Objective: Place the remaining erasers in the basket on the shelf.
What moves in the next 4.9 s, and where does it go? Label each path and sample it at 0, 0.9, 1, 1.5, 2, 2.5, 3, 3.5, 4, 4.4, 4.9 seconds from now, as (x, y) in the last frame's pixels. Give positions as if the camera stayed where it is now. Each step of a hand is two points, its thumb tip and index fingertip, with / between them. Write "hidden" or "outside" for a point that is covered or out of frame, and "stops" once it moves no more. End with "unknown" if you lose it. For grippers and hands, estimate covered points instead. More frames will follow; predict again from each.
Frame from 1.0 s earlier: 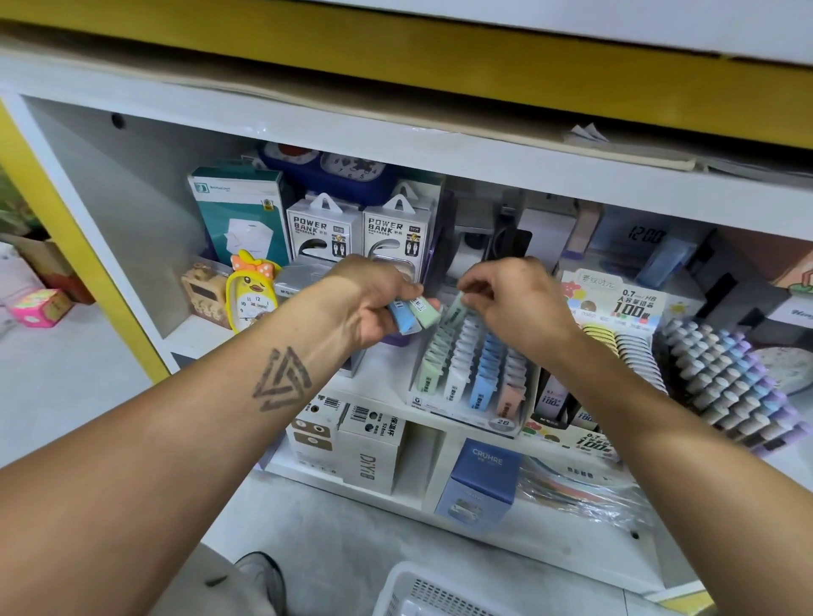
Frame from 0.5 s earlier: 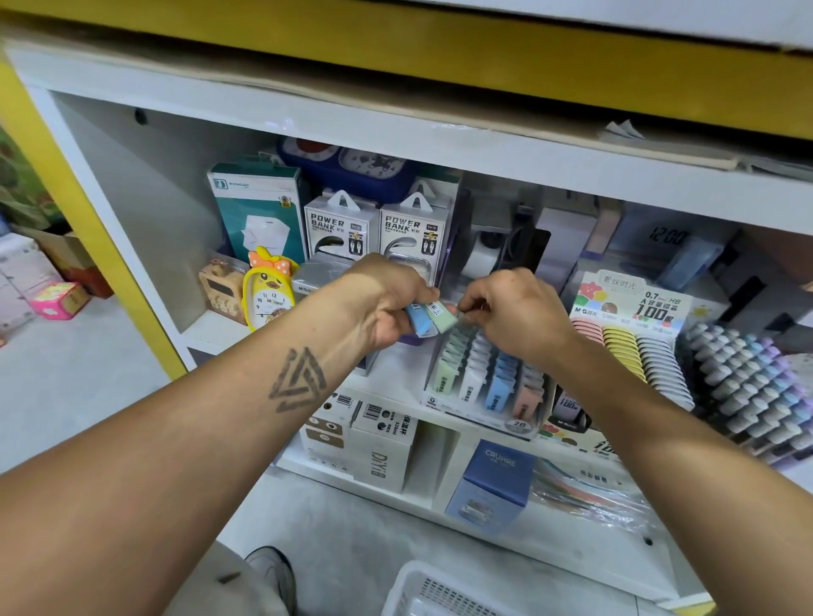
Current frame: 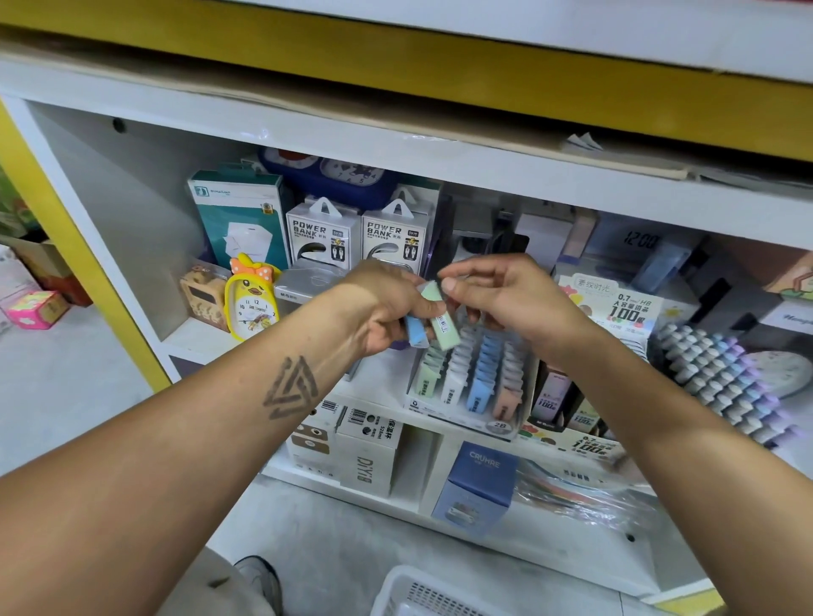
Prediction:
pale green eraser: (441, 318) (494, 289) (498, 274) (459, 309) hidden hidden hidden hidden hidden hidden hidden
light blue eraser: (415, 330) (425, 330) (420, 324) (422, 311) (451, 297) (497, 296) (499, 334) hidden hidden hidden hidden
left hand: (441, 319)/(431, 295) (460, 302)/(463, 300) (448, 291)/(453, 293) (420, 287)/(429, 279) (430, 282)/(437, 270) (466, 318)/(476, 306) (473, 373)/(469, 339) (483, 348)/(476, 340) (527, 362)/(510, 319) (526, 354)/(511, 309) (547, 338)/(536, 294)
right hand: (447, 286)/(439, 279) (518, 278)/(516, 263) (522, 270)/(518, 258) (468, 300)/(465, 293) (464, 281)/(454, 286) (527, 283)/(525, 275) (509, 319)/(501, 314) (508, 325)/(486, 314) (581, 297)/(555, 289) (557, 351)/(573, 313) (579, 340)/(589, 299)

